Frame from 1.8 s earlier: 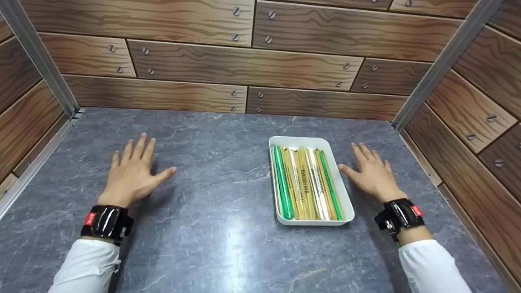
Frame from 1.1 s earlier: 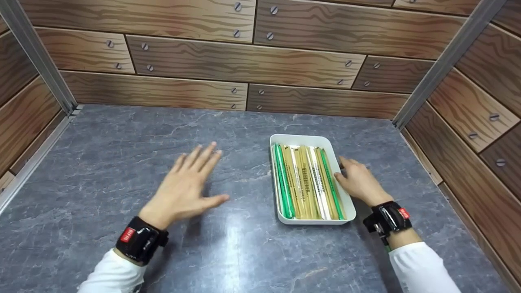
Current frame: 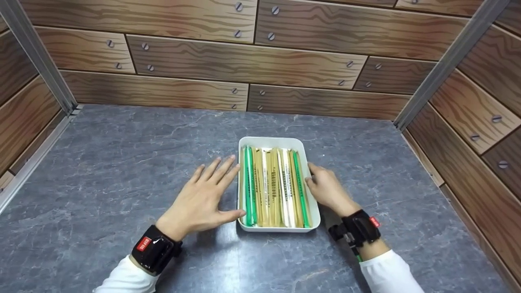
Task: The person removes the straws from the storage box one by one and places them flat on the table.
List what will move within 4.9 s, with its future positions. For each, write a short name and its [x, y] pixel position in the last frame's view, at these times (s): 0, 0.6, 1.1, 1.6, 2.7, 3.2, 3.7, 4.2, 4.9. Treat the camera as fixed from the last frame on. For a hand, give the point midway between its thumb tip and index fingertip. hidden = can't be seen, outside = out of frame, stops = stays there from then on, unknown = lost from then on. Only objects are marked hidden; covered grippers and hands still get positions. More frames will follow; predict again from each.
tan paper-wrapped straw: [274, 187] [274, 187] [274, 187] [274, 187] [273, 188] [274, 179] [251, 163] [220, 184] [224, 194]
left hand: [250, 190] [255, 192] [267, 177] [268, 176] [281, 182] [283, 170] [262, 151] [230, 171] [234, 187]

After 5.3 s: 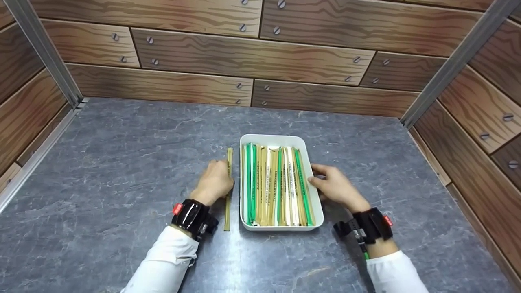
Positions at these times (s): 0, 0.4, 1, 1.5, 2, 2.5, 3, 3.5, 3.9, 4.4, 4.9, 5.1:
tan paper-wrapped straw: [274, 186] [274, 186] [274, 186] [274, 186] [274, 186] [269, 215] [274, 184] [279, 159] [242, 155] [219, 178] [219, 188] [220, 188]
left hand: [236, 182] [238, 182] [272, 161] [290, 173] [286, 178] [288, 180] [285, 169] [291, 149] [252, 146] [227, 167] [229, 175] [230, 178]

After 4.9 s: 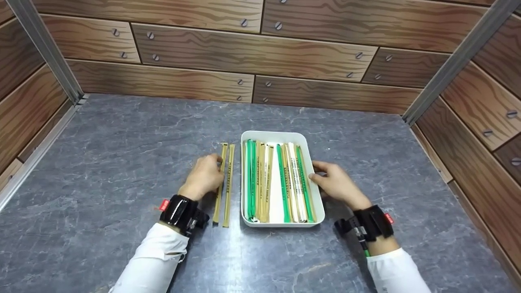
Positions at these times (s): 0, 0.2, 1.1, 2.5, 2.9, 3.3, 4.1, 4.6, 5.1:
green wrapped straw: [283, 183] [283, 183] [283, 183] [283, 183] [283, 187] [281, 185] [283, 165] [246, 144] [217, 168]
left hand: [229, 171] [231, 175] [234, 180] [294, 176] [294, 178] [294, 182] [292, 166] [258, 143] [228, 163]

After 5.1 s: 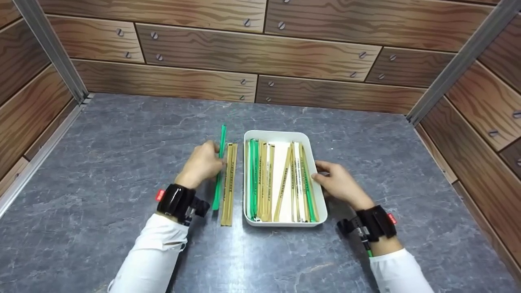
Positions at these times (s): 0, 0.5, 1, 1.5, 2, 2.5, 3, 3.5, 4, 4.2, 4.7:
green wrapped straw: [220, 168] [218, 180] [220, 182] [223, 184] stops
tan paper-wrapped straw: [283, 183] [283, 183] [283, 183] [283, 183] [283, 183] [283, 183] [283, 189] [279, 184] [281, 173] [283, 161] [250, 145]
left hand: [231, 162] [228, 178] [231, 179] [230, 181] [233, 178] [267, 156] [295, 174] [292, 175] [291, 175] [290, 163] [262, 143]

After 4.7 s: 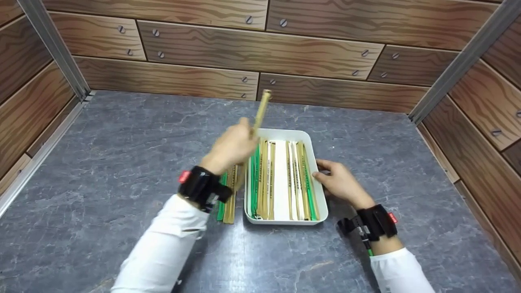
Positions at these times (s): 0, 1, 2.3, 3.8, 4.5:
tan paper-wrapped straw: [251, 142] [214, 178] [219, 180] [218, 185] [218, 185]
tan paper-wrapped straw: [289, 180] [289, 180] [289, 180] [289, 192] hidden
left hand: [263, 141] [224, 178] [228, 183] [299, 175] [295, 176]

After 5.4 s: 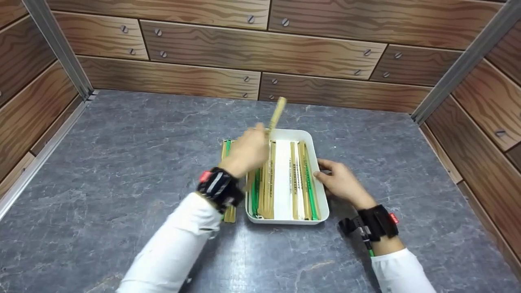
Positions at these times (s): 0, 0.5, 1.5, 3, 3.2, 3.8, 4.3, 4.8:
tan paper-wrapped straw: [269, 146] [218, 152] [213, 178] stops
tan paper-wrapped straw: [272, 182] [272, 182] [272, 182] [272, 182] [272, 182] [272, 182] [274, 201] [276, 180]
left hand: [273, 145] [229, 152] [223, 180] [237, 161] [258, 151] [289, 163] [290, 167] [292, 170]

